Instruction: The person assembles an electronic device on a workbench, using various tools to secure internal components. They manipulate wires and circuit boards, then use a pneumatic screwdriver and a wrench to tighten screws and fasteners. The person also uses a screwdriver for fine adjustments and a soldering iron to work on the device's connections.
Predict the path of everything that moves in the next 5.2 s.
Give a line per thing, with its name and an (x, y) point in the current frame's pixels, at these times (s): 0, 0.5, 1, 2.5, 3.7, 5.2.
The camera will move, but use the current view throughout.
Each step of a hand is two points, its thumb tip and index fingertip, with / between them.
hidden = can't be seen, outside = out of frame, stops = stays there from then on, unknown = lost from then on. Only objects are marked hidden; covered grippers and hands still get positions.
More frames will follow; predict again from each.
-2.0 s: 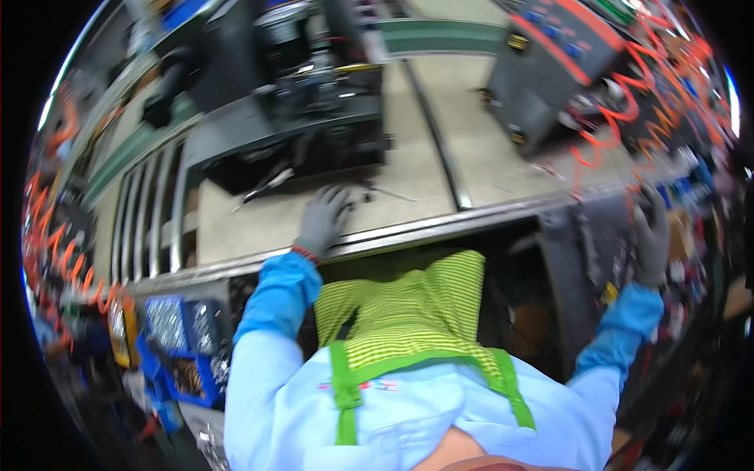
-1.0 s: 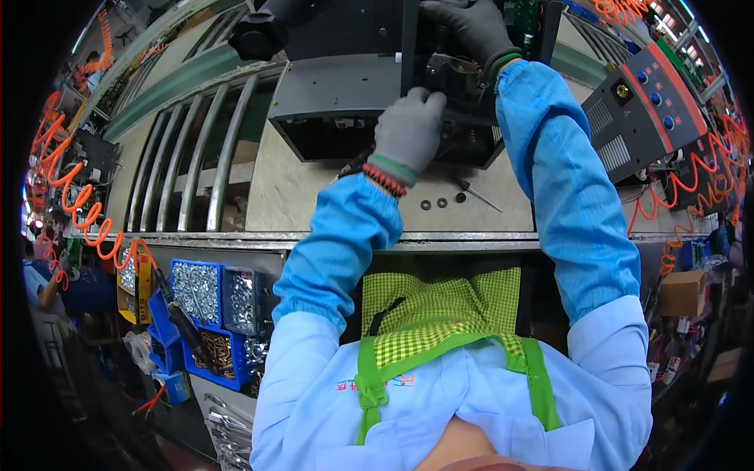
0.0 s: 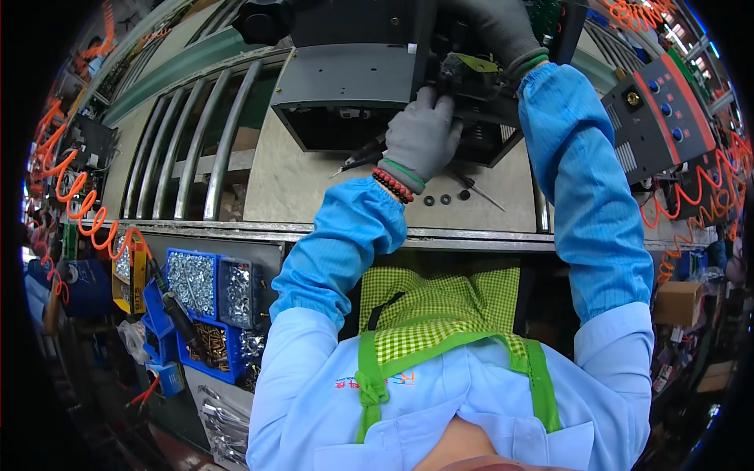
wire feed motor assembly: (468, 57) (465, 58) (467, 59) (474, 56) (466, 31) (434, 23)
left hand: (456, 127)/(444, 102) (456, 126)/(443, 105) (465, 199)/(464, 187) (465, 146)/(456, 107) (482, 41)/(454, 30) (460, 34)/(434, 26)
right hand: outside outside outside outside outside (478, 79)/(484, 65)

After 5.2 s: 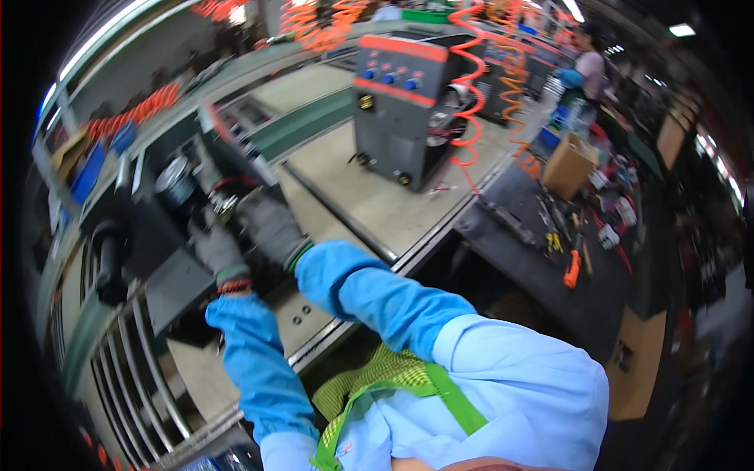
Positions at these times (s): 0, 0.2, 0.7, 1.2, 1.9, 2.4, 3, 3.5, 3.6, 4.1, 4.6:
wire feed motor assembly: (200, 203) (204, 203) (202, 208) (197, 211) (211, 200) (228, 188) (227, 190) (232, 187) (233, 189) (231, 215) (231, 215)
left hand: (207, 208)/(196, 211) (207, 210)/(197, 215) (203, 213)/(192, 220) (201, 216)/(190, 220) (218, 200)/(214, 205) (234, 190)/(232, 192) (231, 189)/(230, 191) (204, 195)/(219, 209) (209, 187)/(217, 202) (310, 347)/(293, 314) outside
right hand: (243, 224)/(240, 211) (247, 225)/(245, 213) (242, 202)/(239, 209) (244, 216)/(243, 201) (268, 215)/(262, 187) (281, 193)/(290, 163) (276, 192)/(285, 165) (277, 189)/(286, 164) (276, 187)/(285, 162) (277, 180)/(288, 167) (289, 164)/(295, 156)

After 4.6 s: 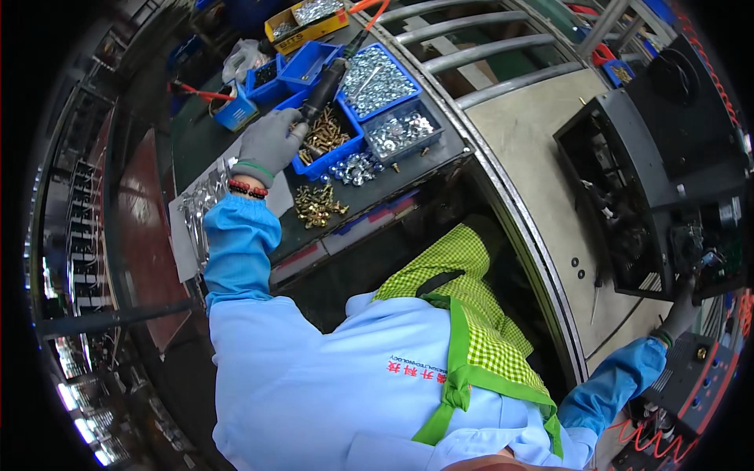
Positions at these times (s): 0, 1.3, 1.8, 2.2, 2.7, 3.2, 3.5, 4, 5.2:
wire feed motor assembly: (689, 243) (689, 243) (689, 243) (689, 243) (689, 243) (689, 243) (689, 243) (689, 243) (705, 225)
left hand: (305, 126)/(300, 118) (360, 183)/(360, 175) (332, 169)/(333, 162) (332, 176)/(331, 170) (299, 66)/(299, 61) (425, 29)/(427, 26) (495, 53)/(495, 49) (459, 20)/(460, 17) (689, 249)/(691, 230)
right hand: (690, 278)/(690, 280) (691, 276)/(692, 274) (691, 276)/(691, 276) (691, 277)/(691, 277) (689, 283)/(692, 277) (680, 259)/(685, 261) (680, 272)/(692, 277) (680, 267)/(692, 270) (683, 274)/(694, 275)

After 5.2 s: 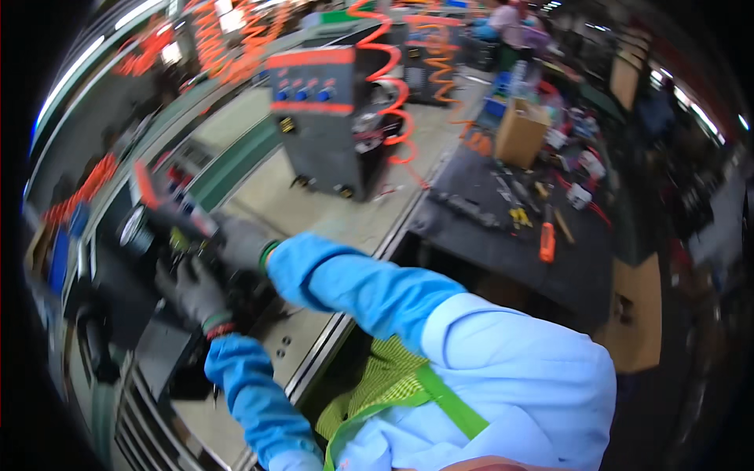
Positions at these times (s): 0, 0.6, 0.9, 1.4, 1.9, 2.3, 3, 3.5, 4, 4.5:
left hand: (195, 256)/(183, 256) (190, 259)/(177, 260) (197, 259)/(191, 261) (199, 255)/(193, 254) (201, 256)/(194, 253) (202, 256)/(194, 251) (202, 252)/(195, 251) (212, 258)/(197, 251) (213, 266)/(206, 253) (186, 259)/(172, 264)
right hand: (218, 242)/(215, 219) (216, 253)/(212, 222) (221, 246)/(225, 224) (229, 240)/(227, 216) (230, 239)/(230, 213) (230, 239)/(228, 212) (231, 237)/(228, 212) (233, 235)/(229, 210) (233, 233)/(228, 207) (233, 237)/(226, 214)

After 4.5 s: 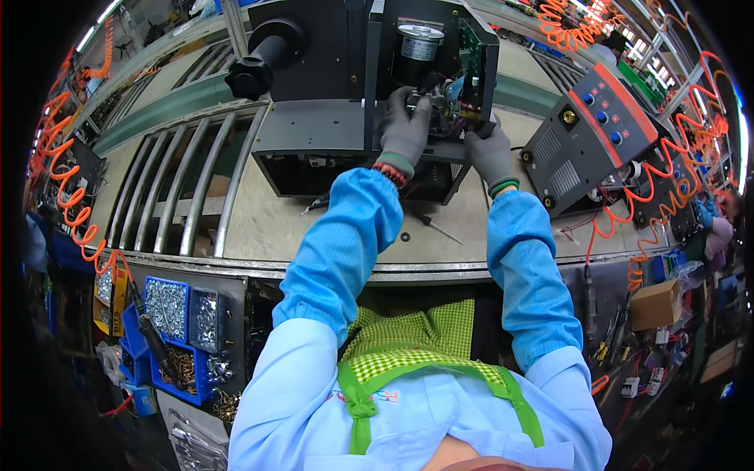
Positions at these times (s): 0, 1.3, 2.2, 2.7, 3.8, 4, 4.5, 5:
thin black-handled screwdriver: (436, 227) (436, 227) (436, 227) (436, 227) (436, 227) (428, 216) (441, 163) (410, 118)
left hand: (426, 101)/(404, 89) (424, 95)/(414, 92) (424, 99)/(415, 93) (428, 99)/(415, 91) (380, 241)/(378, 228) (402, 234)/(400, 220) (420, 157)/(429, 162) (395, 113)/(401, 114)
right hand: (470, 133)/(480, 114) (454, 143)/(443, 110) (458, 143)/(448, 113) (473, 133)/(489, 117) (431, 213)/(432, 203) (432, 218)/(430, 206) (447, 176)/(452, 159) (430, 135)/(430, 117)

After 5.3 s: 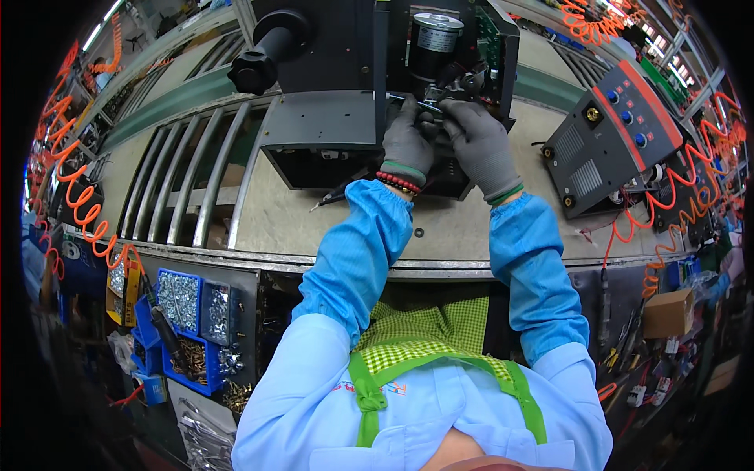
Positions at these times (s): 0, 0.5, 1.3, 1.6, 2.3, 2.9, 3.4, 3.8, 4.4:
thin black-handled screwdriver: (425, 106) (379, 95) (394, 96) stops
left hand: (412, 106)/(418, 101) (404, 99)/(421, 85) (418, 91)/(428, 104) (404, 91)/(419, 97) (422, 214)/(422, 207) (413, 233)/(409, 228) (438, 133)/(439, 120) (436, 135)/(436, 124) (441, 141)/(438, 126)
right hand: (451, 122)/(447, 105) (413, 97)/(394, 85) (452, 93)/(440, 77) (451, 96)/(437, 78) (444, 199)/(438, 179) (426, 229)/(426, 220) (468, 128)/(473, 127) (466, 133)/(470, 129) (470, 124)/(476, 111)

